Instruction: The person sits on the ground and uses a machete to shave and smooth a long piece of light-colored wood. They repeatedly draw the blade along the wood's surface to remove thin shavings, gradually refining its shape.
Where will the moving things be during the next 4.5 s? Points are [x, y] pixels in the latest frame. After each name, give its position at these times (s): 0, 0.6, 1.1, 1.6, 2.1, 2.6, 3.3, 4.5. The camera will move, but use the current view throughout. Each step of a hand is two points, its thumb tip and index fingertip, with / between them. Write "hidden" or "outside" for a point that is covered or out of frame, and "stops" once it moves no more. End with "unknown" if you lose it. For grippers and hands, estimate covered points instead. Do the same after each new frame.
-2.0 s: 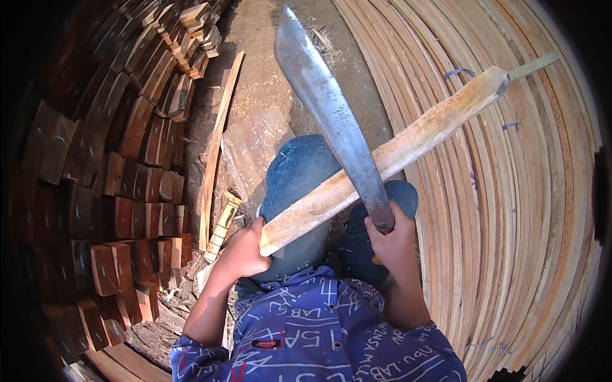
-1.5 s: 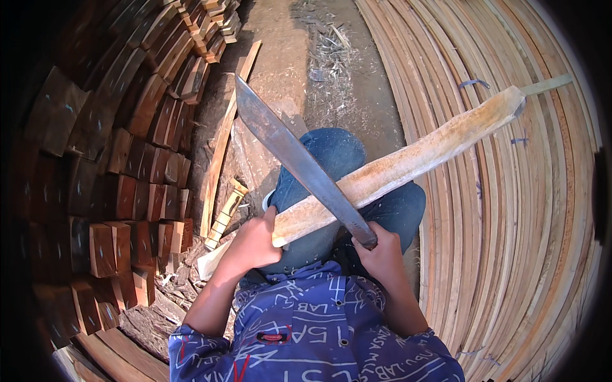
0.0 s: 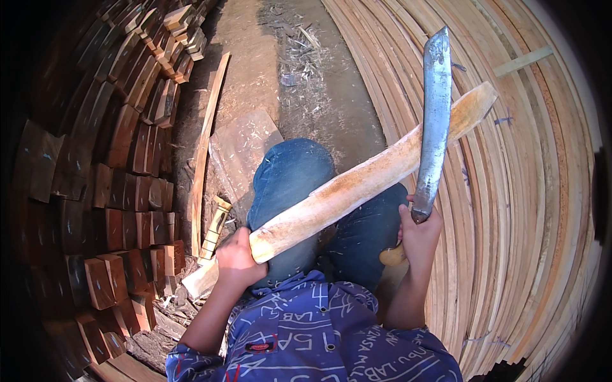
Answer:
machete with wooden handle: [435, 134] [328, 162] [316, 162] [405, 117] [317, 172] [450, 123] [296, 174] [423, 141]
long light-colored piece of wood: [373, 176] [374, 171] [373, 173] [366, 178] [362, 167] [363, 161] [365, 145] [366, 153]
left hand: [259, 255]/[249, 240] [259, 251]/[249, 239] [260, 252]/[249, 239] [256, 253]/[246, 238] [249, 253]/[239, 240] [246, 255]/[236, 238] [247, 254]/[239, 235] [254, 250]/[241, 237]
right hand: [403, 208]/[408, 200] [390, 219]/[402, 197] [381, 217]/[394, 216] [426, 183]/[433, 190] [386, 210]/[394, 209] [443, 193]/[450, 206] [379, 200]/[387, 194] [378, 217]/[385, 232]

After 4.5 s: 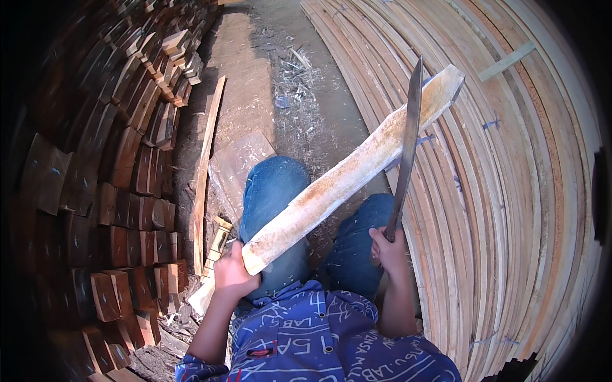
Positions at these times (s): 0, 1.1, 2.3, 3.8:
machete with wooden handle: [409, 153] [399, 163] [367, 157] [362, 174]
long light-colored piece of wood: [356, 169] [349, 193] [355, 187] [353, 192]
left hand: [255, 265]/[242, 252] [259, 276]/[245, 254] stops
right hand: [371, 228]/[379, 242] [363, 229]/[369, 238] [347, 243]/[355, 254] [346, 261]/[354, 268]

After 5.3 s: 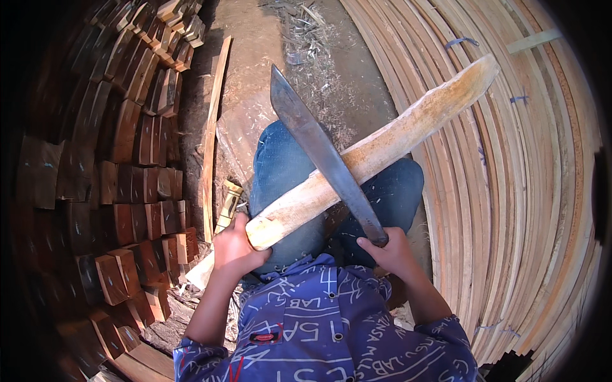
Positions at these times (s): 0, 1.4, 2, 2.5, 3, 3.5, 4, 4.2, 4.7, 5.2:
machete with wooden handle: [330, 164] [293, 194] [355, 142] [364, 135] [430, 99] [439, 89] [447, 46] [435, 32] [356, 83] [275, 176]
long light-colored piece of wood: [373, 155] [375, 141] [381, 146] [382, 136] [354, 182] [335, 195] [356, 179] [361, 155] [362, 143] [386, 120]
left hand: [264, 246]/[247, 223] [261, 244]/[246, 223] [263, 242]/[247, 222] [268, 242]/[253, 223] [271, 255]/[256, 217] [232, 290]/[203, 253] [242, 265]/[228, 235] [242, 258]/[229, 229] [247, 250]/[234, 234] [258, 229]/[243, 198]
right hand: [360, 240]/[371, 242] [346, 249]/[354, 247] [363, 230]/[371, 235] [359, 226]/[364, 232] [370, 184]/[382, 197] [383, 170]/[393, 179] [432, 142]/[440, 157] [428, 115]/[436, 127] [388, 170]/[398, 170] [354, 194]/[362, 187]

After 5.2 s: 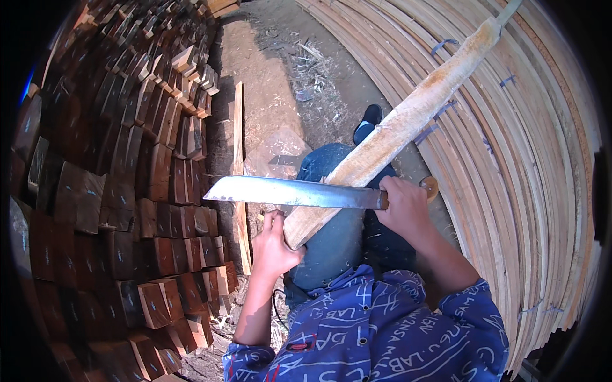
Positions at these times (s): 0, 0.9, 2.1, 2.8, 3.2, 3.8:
machete with wooden handle: [311, 194] [313, 194] [391, 86] [405, 84] [363, 107] [401, 89]
long light-colored piece of wood: [394, 132] [365, 131] [330, 132] [349, 132] [356, 133] [359, 127]
left hand: [300, 244]/[284, 217] [294, 249]/[278, 231] [274, 252]/[258, 237] [267, 248]/[250, 231] [260, 246]/[246, 228] [265, 245]/[251, 230]
right hand: [380, 199]/[385, 191] [385, 190]/[389, 181] [422, 155]/[430, 160] [439, 145]/[444, 148] [382, 175]/[386, 182] [386, 159]/[393, 155]

